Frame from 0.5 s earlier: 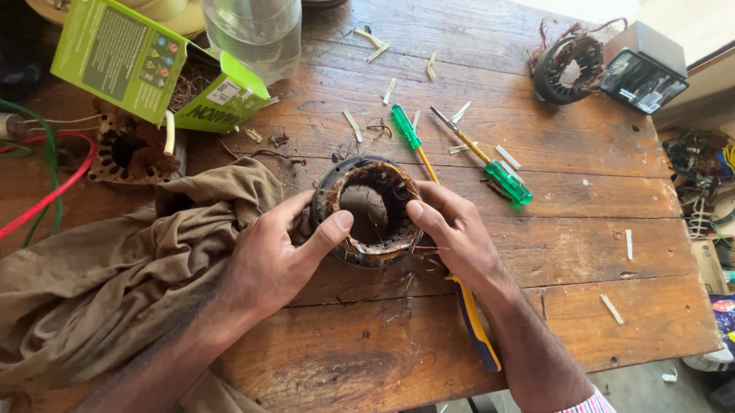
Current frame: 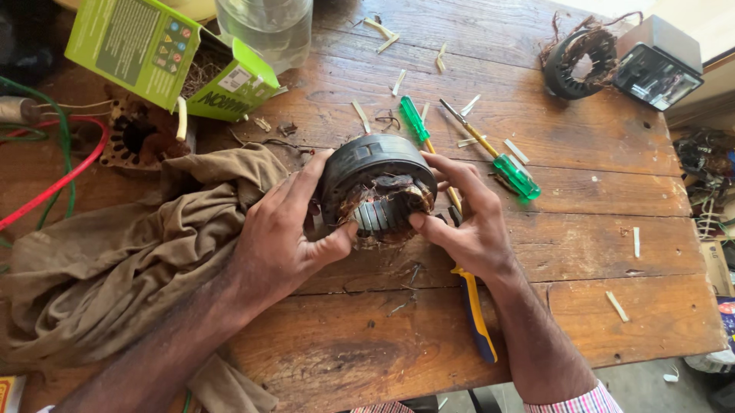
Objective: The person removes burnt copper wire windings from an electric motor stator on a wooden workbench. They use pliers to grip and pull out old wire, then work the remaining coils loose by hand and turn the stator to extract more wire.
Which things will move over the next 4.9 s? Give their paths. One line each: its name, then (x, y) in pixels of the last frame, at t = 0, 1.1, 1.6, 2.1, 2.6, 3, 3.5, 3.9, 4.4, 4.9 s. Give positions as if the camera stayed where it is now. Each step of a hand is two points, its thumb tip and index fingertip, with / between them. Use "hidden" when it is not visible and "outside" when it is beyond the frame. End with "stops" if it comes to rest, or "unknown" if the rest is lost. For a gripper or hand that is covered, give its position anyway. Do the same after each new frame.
left hand: (355, 226)/(325, 149) (372, 243)/(341, 155) (360, 232)/(351, 183) (353, 234)/(352, 209) (351, 241)/(348, 226) (359, 244)/(352, 234) (332, 190)/(309, 201) (345, 209)/(330, 166) (339, 229)/(328, 164) (355, 250)/(330, 163)
right hand: (414, 219)/(425, 153) (416, 222)/(426, 156) (410, 226)/(424, 156) (404, 235)/(422, 164) (402, 235)/(422, 165) (402, 230)/(424, 161) (416, 219)/(427, 155) stops

